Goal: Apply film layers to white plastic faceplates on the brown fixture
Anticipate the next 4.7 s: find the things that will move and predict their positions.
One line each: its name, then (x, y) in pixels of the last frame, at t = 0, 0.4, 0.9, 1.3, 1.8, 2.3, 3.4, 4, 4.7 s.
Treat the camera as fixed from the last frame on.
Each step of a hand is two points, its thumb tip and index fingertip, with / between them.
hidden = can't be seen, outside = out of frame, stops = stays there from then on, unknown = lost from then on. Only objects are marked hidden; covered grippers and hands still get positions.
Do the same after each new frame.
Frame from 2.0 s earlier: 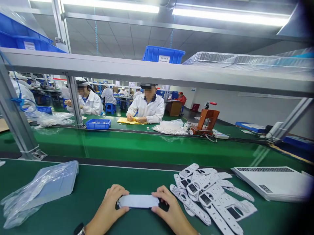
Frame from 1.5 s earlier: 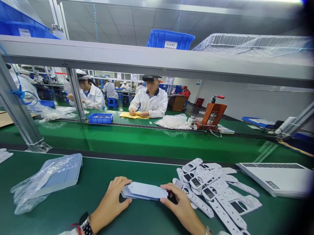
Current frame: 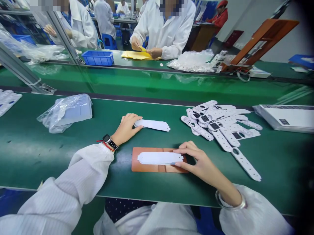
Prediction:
white backing liner: (160, 157) (159, 159) (159, 160) (158, 158) (163, 159) (165, 159) hidden hidden (108, 133)
left hand: (142, 126)/(143, 120) (140, 134)/(143, 126) (130, 165)/(133, 158) (134, 168)/(133, 148) (133, 169)/(134, 147) (135, 160)/(138, 146) (138, 155)/(140, 150) (143, 223)/(160, 198) unknown
right hand: (175, 161)/(172, 154) (175, 163)/(171, 155) (183, 165)/(176, 155) (160, 167)/(157, 157) (140, 157)/(141, 161) (143, 157)/(140, 162) unknown

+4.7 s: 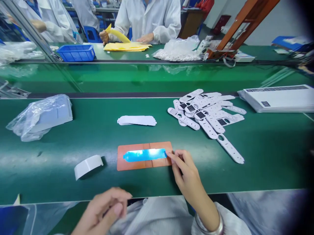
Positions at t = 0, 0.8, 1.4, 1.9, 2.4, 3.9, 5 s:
blue adhesive film strip: (145, 155) (145, 155) (145, 155) (145, 155) (145, 155) (145, 155) outside
white plastic faceplate: (188, 121) (188, 121) (153, 154) (146, 153) (144, 152) (145, 149) outside
right hand: (175, 161)/(165, 153) (184, 122)/(185, 118) (166, 158)/(163, 149) (157, 158)/(153, 150) (158, 158)/(153, 149) (165, 153)/(161, 144) (165, 162)/(166, 160)

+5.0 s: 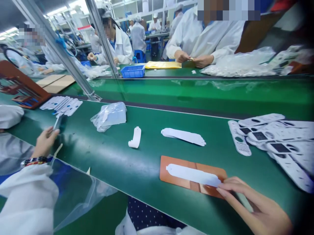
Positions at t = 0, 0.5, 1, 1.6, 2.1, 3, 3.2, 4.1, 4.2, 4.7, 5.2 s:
white backing liner: (135, 138) (135, 138) (142, 130) (149, 122) stops
blue adhesive film strip: hidden hidden (186, 137) (198, 170) (196, 173) (195, 175) stops
white backing liner: hidden hidden (186, 137) (198, 170) (196, 173) stops
left hand: (61, 128)/(58, 127) (96, 127)/(95, 122) unknown
right hand: (220, 194)/(220, 192) (212, 159)/(208, 152) (197, 143)/(196, 137) (216, 179)/(212, 170) (213, 183)/(206, 173) (175, 175)/(175, 171) (168, 168)/(168, 173) (169, 167)/(169, 170) (169, 167)/(169, 171) (171, 167)/(169, 172) (163, 176)/(163, 169)

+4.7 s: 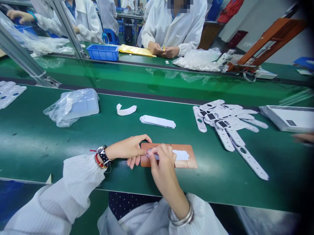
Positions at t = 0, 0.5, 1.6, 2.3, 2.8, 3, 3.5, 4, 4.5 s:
right hand: (151, 152)/(149, 158) (144, 163)/(144, 156) (154, 151)/(152, 156) (146, 160)/(147, 150) (146, 157)/(147, 151) (148, 154)/(151, 155) (150, 153)/(150, 156) (154, 151)/(152, 157) (147, 154)/(149, 159)

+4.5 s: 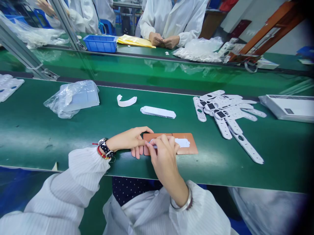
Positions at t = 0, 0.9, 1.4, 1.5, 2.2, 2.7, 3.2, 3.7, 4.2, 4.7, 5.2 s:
white backing liner: (176, 142) (195, 138) (281, 120) (246, 121) (194, 99) (151, 88) (126, 103) stops
left hand: (148, 143)/(154, 135) (150, 143)/(154, 136) (152, 144)/(150, 134) (152, 146)/(150, 135) (150, 147)/(147, 137) (140, 129)/(135, 121) (126, 122)/(126, 120) (127, 125)/(126, 123) (126, 124)/(126, 124) (127, 123)/(127, 124) (127, 124)/(129, 125)
right hand: (148, 143)/(150, 147) (219, 127)/(217, 141) (306, 128)/(286, 131) (286, 121)/(273, 126) (200, 106)/(199, 111) (158, 95)/(159, 100) (131, 110)/(126, 106) (193, 95)/(193, 92) (187, 98)/(188, 96) (215, 80)/(217, 78) unknown

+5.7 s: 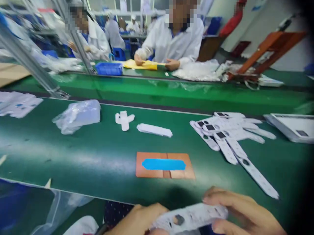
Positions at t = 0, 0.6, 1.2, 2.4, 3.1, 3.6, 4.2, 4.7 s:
blue adhesive film strip: (164, 164) (164, 164) (164, 164) (164, 164) (164, 164) (164, 164) (170, 177) (26, 124)
white plastic faceplate: hidden (175, 171) (168, 166) (167, 167) (165, 167) (166, 168) (170, 181) (27, 122)

